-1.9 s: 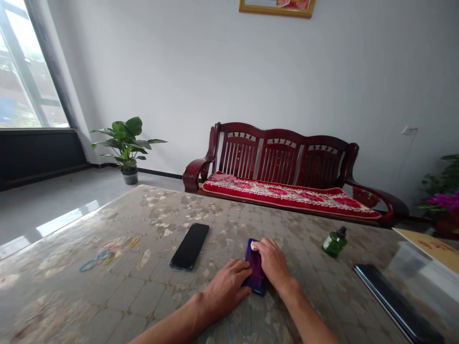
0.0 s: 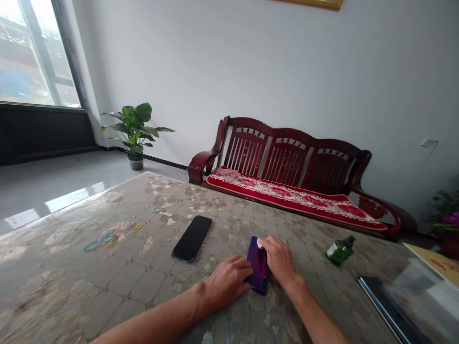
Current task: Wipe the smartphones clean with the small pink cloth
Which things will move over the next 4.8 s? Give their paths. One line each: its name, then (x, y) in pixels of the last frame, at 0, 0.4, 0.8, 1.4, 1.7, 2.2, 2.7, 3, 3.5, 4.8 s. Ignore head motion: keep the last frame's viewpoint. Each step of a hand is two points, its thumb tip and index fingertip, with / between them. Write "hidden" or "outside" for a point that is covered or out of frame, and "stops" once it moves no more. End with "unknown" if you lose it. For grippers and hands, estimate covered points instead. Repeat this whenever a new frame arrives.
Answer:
small pink cloth: (260, 243) (259, 244) (258, 259) (256, 252) (255, 237) (259, 241) (260, 240) (256, 252) (256, 242) (259, 243)
right hand: (266, 247)/(258, 246) (267, 249)/(258, 250) (269, 263)/(257, 261) (261, 255)/(255, 254) (260, 241)/(254, 242) (265, 244)/(258, 246) (267, 245)/(259, 246) (264, 253)/(255, 254) (257, 245)/(258, 245) (264, 245)/(258, 245)

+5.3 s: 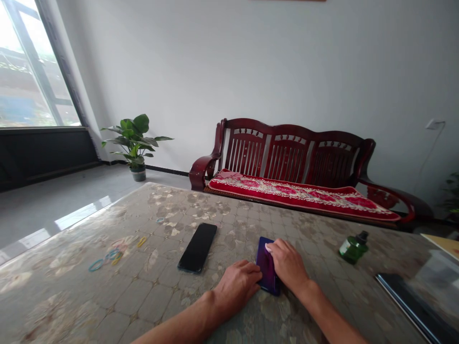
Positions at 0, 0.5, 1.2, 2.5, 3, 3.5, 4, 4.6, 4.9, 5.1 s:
purple smartphone: (268, 266) (267, 265) (267, 266) (268, 264) (267, 265) (262, 262) (255, 260) (254, 258) (256, 260) (258, 260)
small pink cloth: (268, 247) (263, 247) (262, 237) (282, 246) (284, 244) stops
left hand: (260, 288)/(265, 283) (260, 287)/(263, 284) (260, 285)/(264, 284) (253, 266)/(262, 265) (264, 256)/(282, 255) (252, 260)/(271, 251) (239, 266)/(250, 244) (249, 272)/(242, 250) (253, 277)/(245, 253) (256, 281)/(247, 255)
right hand: (273, 249)/(266, 248) (268, 248)/(263, 250) (266, 239)/(260, 242) (286, 249)/(280, 244) (288, 247)/(282, 242) stops

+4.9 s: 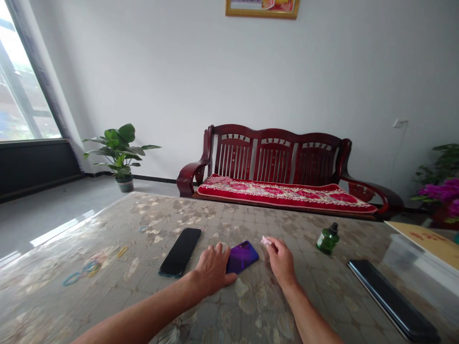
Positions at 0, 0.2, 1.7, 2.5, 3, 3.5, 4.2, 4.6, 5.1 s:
purple smartphone: (238, 259) (239, 259) (249, 271) (248, 268) (248, 268) (250, 268) (250, 268) stops
small pink cloth: (266, 241) (266, 241) (249, 262) (245, 261) (240, 254) (254, 240) (255, 244) (252, 262) (242, 261)
left hand: (235, 275)/(227, 253) (237, 280)/(229, 255) (246, 298)/(246, 287) (244, 295)/(245, 289) (244, 295)/(244, 288) (244, 294)/(243, 287) stops
right hand: (268, 243)/(265, 239) (268, 243)/(264, 239) (255, 264)/(247, 269) (251, 261)/(243, 264) (244, 253)/(238, 258) (256, 241)/(251, 244) (259, 246)/(253, 249) (258, 263)/(251, 265) (249, 259)/(242, 263)

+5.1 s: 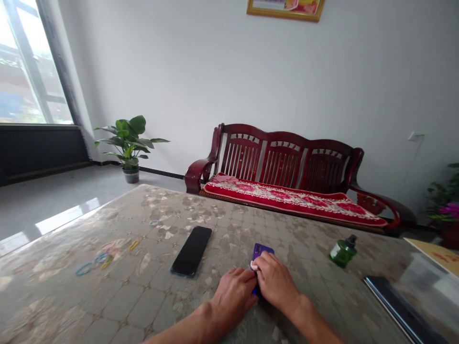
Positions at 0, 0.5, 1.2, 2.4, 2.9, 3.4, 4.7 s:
purple smartphone: (260, 270) (261, 269) (263, 272) (262, 274) (259, 260) (253, 261) (256, 257)
small pink cloth: (254, 266) (257, 270) (262, 255) (271, 246) (274, 245) (259, 263) (274, 244)
left hand: (257, 298)/(256, 291) (256, 298)/(256, 291) (257, 296)/(257, 289) (243, 282)/(261, 253) (248, 269)/(249, 250) (233, 273)/(244, 251) (242, 260)/(241, 261)
right hand: (261, 264)/(254, 267) (267, 271)/(257, 272) (267, 260)/(258, 261) (273, 248)/(269, 245) (277, 248)/(273, 245) (266, 268)/(257, 267) (275, 245)/(272, 243)

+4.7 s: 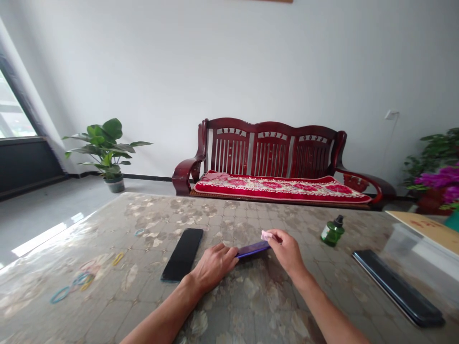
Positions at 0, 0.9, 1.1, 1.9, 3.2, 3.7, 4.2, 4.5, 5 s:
small pink cloth: (266, 235) (263, 231) (253, 238) (239, 242) (266, 231) (268, 230) (260, 231) (250, 235) (254, 235)
left hand: (236, 256)/(235, 257) (235, 250)/(235, 251) (235, 247)/(234, 249) (234, 246)/(232, 249) (234, 243)/(232, 245) (232, 243)/(233, 246) (236, 252)/(237, 255) (242, 249)/(241, 256) (250, 241)/(248, 241)
right hand: (267, 236)/(264, 234) (266, 233)/(261, 231) (259, 241)/(251, 237) (246, 246)/(239, 238) (269, 234)/(265, 229) (270, 233)/(266, 230) (266, 235)/(256, 230) (257, 240)/(246, 234) (264, 240)/(252, 231)

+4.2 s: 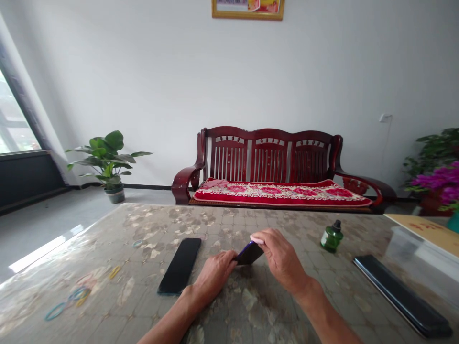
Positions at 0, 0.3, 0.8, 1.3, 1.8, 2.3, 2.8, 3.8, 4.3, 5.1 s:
purple smartphone: (247, 254) (247, 256) (245, 253) (246, 247) (246, 250) (246, 250) (241, 262) (241, 274) (245, 278) (252, 281)
small pink cloth: (255, 239) (246, 244) (251, 243) (259, 233) (257, 242) (259, 241) (238, 251) (258, 247) (251, 242) (251, 240)
left hand: (234, 261)/(235, 265) (239, 258)/(239, 266) (247, 250)/(245, 250) (246, 242)/(246, 245) (238, 246)/(242, 247) (235, 246)/(235, 248) (235, 257)/(231, 264) (227, 283)/(232, 264) (236, 306)/(243, 280) (248, 316)/(248, 292)
right hand: (262, 243)/(252, 238) (253, 249)/(242, 243) (260, 248)/(249, 240) (265, 241)/(255, 231) (257, 245)/(253, 240) (259, 246)/(252, 241) (249, 258)/(239, 248) (260, 248)/(254, 244) (254, 245)/(248, 241) (253, 240)/(247, 238)

